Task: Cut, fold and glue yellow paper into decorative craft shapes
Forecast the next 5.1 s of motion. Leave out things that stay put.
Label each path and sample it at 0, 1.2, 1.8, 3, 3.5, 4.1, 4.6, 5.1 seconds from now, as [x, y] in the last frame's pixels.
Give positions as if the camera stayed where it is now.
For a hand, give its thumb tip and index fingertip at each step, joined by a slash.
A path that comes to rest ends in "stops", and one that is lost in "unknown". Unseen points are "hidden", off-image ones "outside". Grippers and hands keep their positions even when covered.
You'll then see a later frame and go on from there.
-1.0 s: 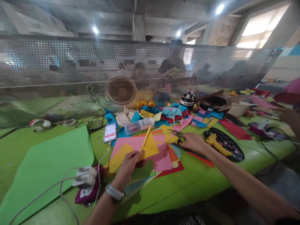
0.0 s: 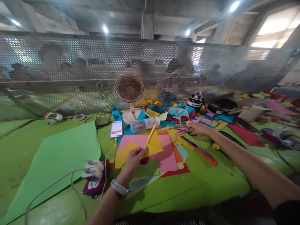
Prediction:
black-handled scissors: [190, 143] hidden [179, 154] [183, 173] [176, 164] [173, 161] stops

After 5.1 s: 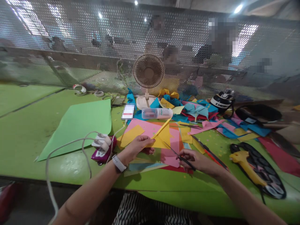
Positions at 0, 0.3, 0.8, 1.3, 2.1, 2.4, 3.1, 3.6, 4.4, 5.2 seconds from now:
folded yellow paper: [161, 137] [162, 136] [161, 136] [161, 137] [163, 139] [164, 139] [165, 141] [165, 142] [162, 147] [162, 148]
black-handled scissors: [180, 157] [180, 158] [180, 157] [180, 158] [179, 158] [178, 158] [177, 157] [176, 157] [174, 161] [174, 162]
right hand: [179, 164]/[178, 161] [179, 165]/[178, 162] [179, 165]/[178, 162] [178, 164]/[178, 162] [177, 164]/[177, 163] [177, 164]/[177, 162] [174, 164]/[175, 162] [174, 164]/[174, 161] [174, 171]/[173, 166] [174, 171]/[173, 166]

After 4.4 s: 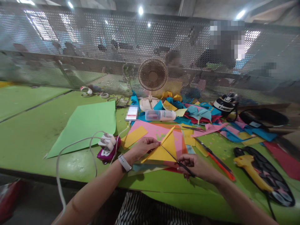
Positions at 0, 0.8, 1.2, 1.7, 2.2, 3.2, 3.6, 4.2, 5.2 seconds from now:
folded yellow paper: [165, 148] [165, 148] [165, 148] [165, 149] [165, 148] [165, 147] [164, 155] [160, 156] [165, 152]
black-handled scissors: [178, 162] [178, 162] [178, 162] [178, 162] [178, 163] [217, 147] stops
left hand: [161, 143]/[159, 147] [161, 144]/[160, 147] [161, 144]/[160, 147] [161, 144]/[159, 147] [161, 144]/[159, 147] [160, 143]/[159, 146] [160, 147]/[159, 149] [158, 146]/[160, 147] [155, 160]/[163, 152]
right hand: [177, 172]/[176, 167] [177, 171]/[176, 167] [177, 171]/[176, 167] [176, 170]/[176, 168] [177, 170]/[176, 167] [217, 147]/[219, 146] unknown

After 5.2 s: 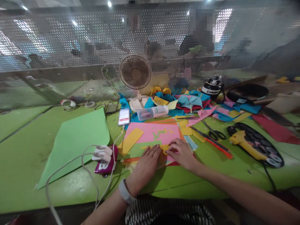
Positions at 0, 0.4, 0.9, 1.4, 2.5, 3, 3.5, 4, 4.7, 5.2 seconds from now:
left hand: [157, 159]/[163, 150] [156, 159]/[162, 149] [157, 160]/[163, 152] [157, 162]/[165, 152] [160, 164]/[166, 153] [161, 164]/[166, 153] [164, 164]/[166, 154] stops
right hand: [167, 151]/[169, 153] [167, 151]/[169, 154] [166, 148]/[168, 151] [166, 148]/[167, 147] [168, 165]/[165, 152] unknown

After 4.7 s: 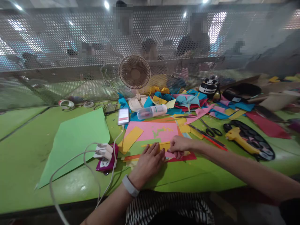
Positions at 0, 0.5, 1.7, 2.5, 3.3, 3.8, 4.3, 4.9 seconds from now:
folded yellow paper: [165, 147] [166, 147] [165, 149] [161, 151] [158, 148] stops
left hand: [164, 159]/[165, 151] [164, 158]/[165, 150] [167, 155]/[157, 161] [155, 159]/[156, 147] [156, 154]/[156, 153] [158, 151]/[157, 153] unknown
right hand: [167, 152]/[174, 155] [168, 151]/[175, 154] [167, 152]/[174, 151] [166, 158]/[170, 160] [161, 152]/[164, 152] [162, 150]/[163, 150] [163, 153]/[161, 151] [165, 151]/[162, 150]

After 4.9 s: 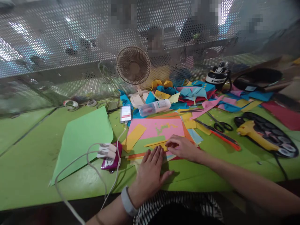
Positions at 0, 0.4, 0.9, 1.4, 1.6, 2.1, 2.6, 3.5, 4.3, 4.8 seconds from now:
left hand: [172, 173]/[165, 151] [174, 171]/[165, 149] [175, 177]/[168, 150] [174, 176]/[167, 150] [173, 174]/[167, 149] [172, 174]/[167, 149] [172, 172]/[167, 148] [172, 172]/[167, 148] [161, 170]/[159, 151] [168, 150]/[162, 160]

